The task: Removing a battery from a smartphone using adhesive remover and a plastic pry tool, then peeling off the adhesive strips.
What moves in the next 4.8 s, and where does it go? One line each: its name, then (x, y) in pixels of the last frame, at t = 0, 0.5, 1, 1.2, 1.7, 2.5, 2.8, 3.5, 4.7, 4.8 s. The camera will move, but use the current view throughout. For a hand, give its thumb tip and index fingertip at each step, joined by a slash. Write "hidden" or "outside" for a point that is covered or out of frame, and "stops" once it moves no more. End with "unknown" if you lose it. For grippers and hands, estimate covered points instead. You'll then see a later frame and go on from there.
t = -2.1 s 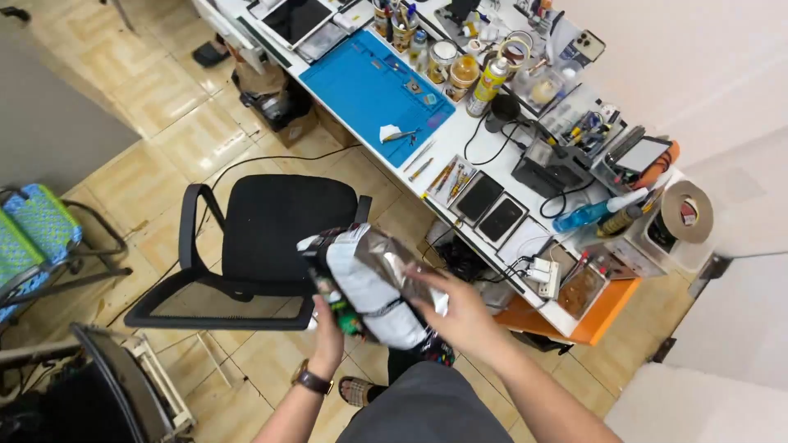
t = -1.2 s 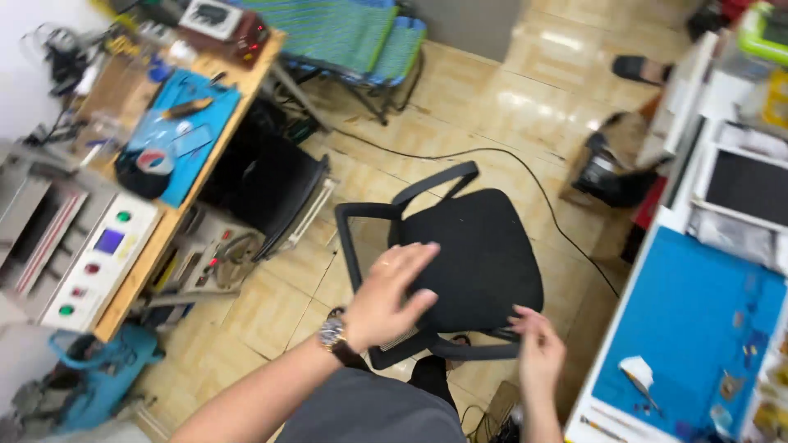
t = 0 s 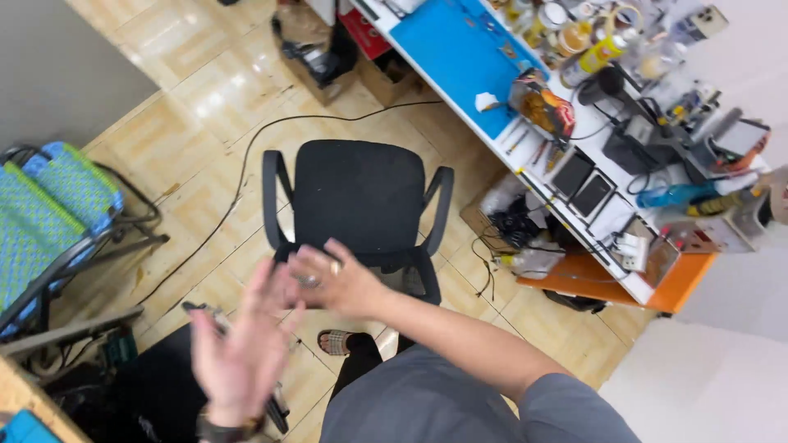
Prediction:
black mesh-back office chair: (357, 215) (357, 215) (360, 206) (361, 195) (372, 140) (373, 123) (309, 129) hidden hidden hidden
small squeeze bottle with yellow label: hidden hidden hidden hidden hidden hidden (314, 105) outside outside outside
light blue pry tool with thin blade: (523, 66) (523, 66) (526, 55) (527, 49) (531, 36) hidden hidden hidden hidden hidden
left hand: (186, 311)/(267, 257) (336, 195)/(317, 163) (299, 270)/(275, 278) (338, 265)/(325, 280) (356, 194)/(343, 208) (396, 201)/(398, 208) (292, 220)/(270, 210) outside outside outside
right hand: (310, 301)/(283, 292) (521, 70)/(505, 59) (524, 45)/(516, 48) (531, 52)/(509, 46) outside/(536, 2) outside (330, 91)/(326, 90) outside outside outside

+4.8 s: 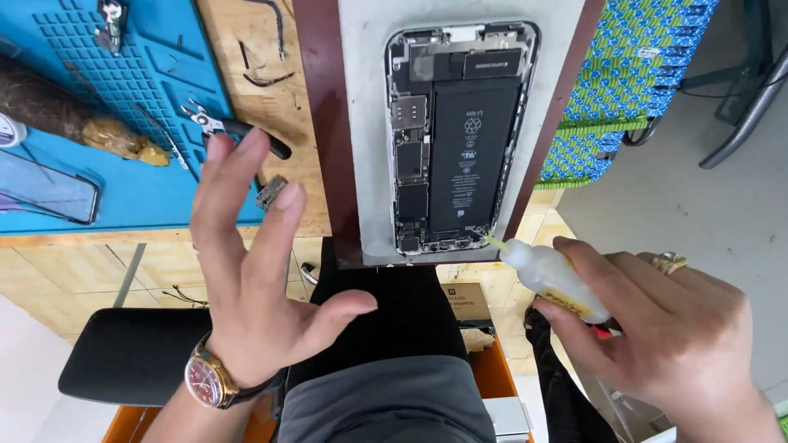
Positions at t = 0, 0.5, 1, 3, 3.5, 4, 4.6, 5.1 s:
small squeeze bottle with yellow label: (557, 282) (553, 303) (551, 305) outside hidden hidden outside outside
light blue pry tool with thin blade: hidden hidden hidden (406, 329) (445, 309) (623, 252) (581, 138) (578, 125)
left hand: (368, 303)/(299, 192) (303, 295)/(231, 261) (275, 272)/(188, 247) outside outside (122, 123)/outside (473, 270)/(420, 129) (466, 257)/(412, 134)
right hand: (546, 294)/(568, 251) (539, 308)/(559, 283) (536, 311)/(561, 286) (379, 320)/(380, 320) (433, 309)/(425, 297) (601, 256)/(639, 239) (591, 129)/(614, 116) (591, 108)/(608, 108)

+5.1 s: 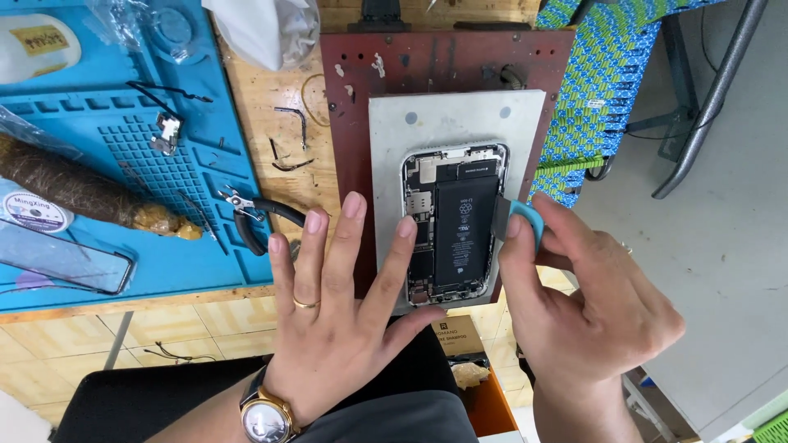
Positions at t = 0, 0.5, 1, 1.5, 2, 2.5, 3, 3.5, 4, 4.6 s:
light blue pry tool with thin blade: (521, 219) (503, 233) (517, 241) (520, 236) (520, 241) (515, 237) (518, 232) (515, 231) (515, 229) (520, 219)
left hand: (454, 309)/(409, 224) (450, 303)/(405, 221) (456, 300)/(406, 217) (464, 305)/(411, 218) (458, 306)/(411, 219) (424, 293)/(406, 227) (418, 293)/(405, 226) (412, 295)/(406, 226) (416, 298)/(405, 226) (422, 298)/(409, 225)
right hand: (528, 207)/(537, 211) (513, 232)/(507, 227) (531, 224)/(535, 256) (531, 223)/(544, 229) (517, 243)/(534, 271) (508, 244)/(528, 273) (515, 230)/(548, 255) (513, 229)/(535, 241) (513, 225)/(534, 242) (519, 221)/(548, 280)

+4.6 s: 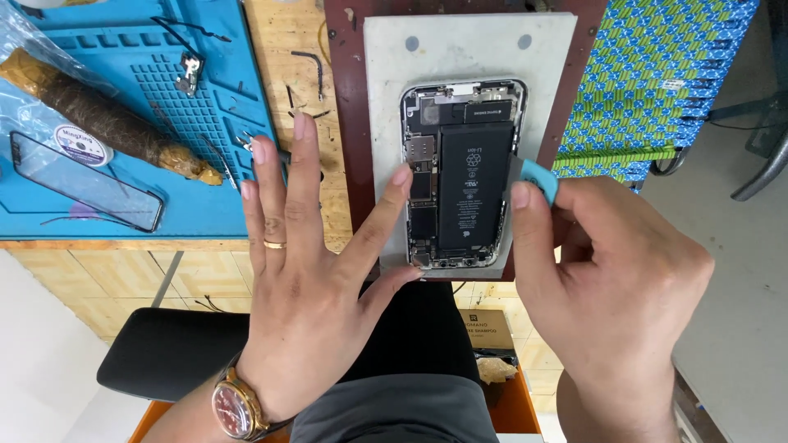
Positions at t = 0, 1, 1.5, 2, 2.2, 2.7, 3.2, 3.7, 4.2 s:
light blue pry tool with thin blade: (533, 178) (533, 161) (534, 158) (541, 172) (527, 211) (529, 216) (520, 207) (521, 221) (519, 222)
left hand: (422, 261)/(405, 174) (419, 262)/(401, 168) (420, 261)/(402, 167) (422, 258)/(404, 167) (421, 258)/(404, 167) (420, 261)/(402, 167) (419, 262)/(401, 167) (425, 269)/(399, 168) (447, 271)/(397, 169)
right hand: (532, 180)/(559, 251) (532, 152)/(562, 174) (536, 150)/(552, 178) (543, 175)/(557, 213) (534, 219)/(565, 276) (526, 216)/(557, 243) (517, 206)/(539, 223) (522, 220)/(522, 244) (519, 224)/(523, 254)

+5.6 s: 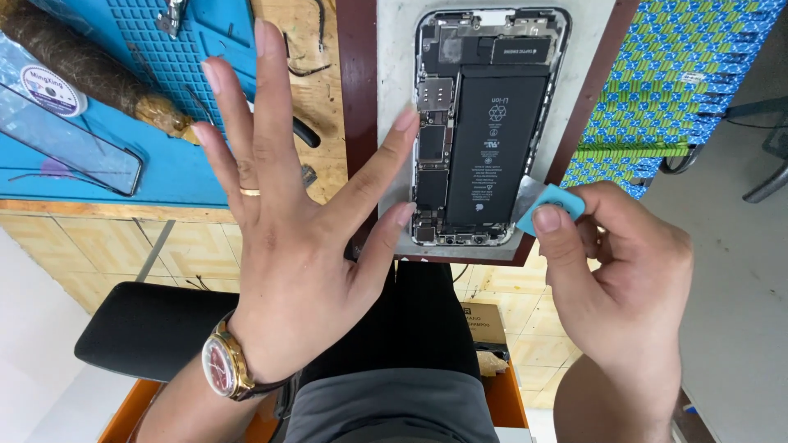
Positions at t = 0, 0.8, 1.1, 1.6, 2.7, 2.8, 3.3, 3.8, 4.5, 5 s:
left hand: (396, 191)/(420, 121) (404, 190)/(412, 114) (399, 244)/(426, 207) (406, 283)/(463, 219) (434, 251)/(449, 222) (433, 254)/(451, 224) (439, 296)/(454, 254) (465, 244)/(427, 182) (457, 227)/(444, 159) (470, 236)/(449, 155)
right hand: (548, 207)/(549, 230) (555, 195)/(565, 211) (547, 197)/(559, 236) (549, 196)/(561, 238) (544, 203)/(549, 257) (547, 207)/(548, 255) (543, 203)/(554, 262) (542, 204)/(552, 266) (548, 204)/(548, 260) (548, 212)/(554, 269)

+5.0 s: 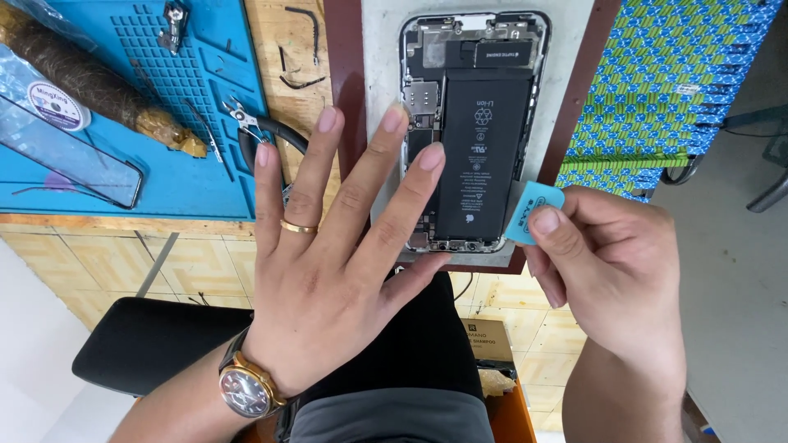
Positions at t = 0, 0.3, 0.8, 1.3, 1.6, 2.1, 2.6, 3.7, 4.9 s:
light blue pry tool with thin blade: (533, 212) (530, 211) (530, 218) (538, 223) (550, 229) (536, 220) (540, 215) (536, 221) (533, 219)
black smartphone battery: (480, 154) (478, 153) (480, 156) (488, 157) (494, 163) (482, 162) stops
left hand: (462, 239)/(436, 155) (460, 242)/(436, 154) (449, 249)/(408, 152) (441, 230)/(405, 149) (439, 217)/(400, 147) (447, 238)/(403, 148) (452, 233)/(410, 138) (456, 237)/(415, 136) (459, 238)/(419, 133)
right hand: (538, 211)/(548, 272) (537, 212)/(539, 266) (538, 220)/(533, 268) (548, 223)/(534, 258) (561, 230)/(557, 264) (493, 235)/(499, 254) (500, 229)/(517, 267) (497, 229)/(510, 277) (491, 227)/(509, 286)

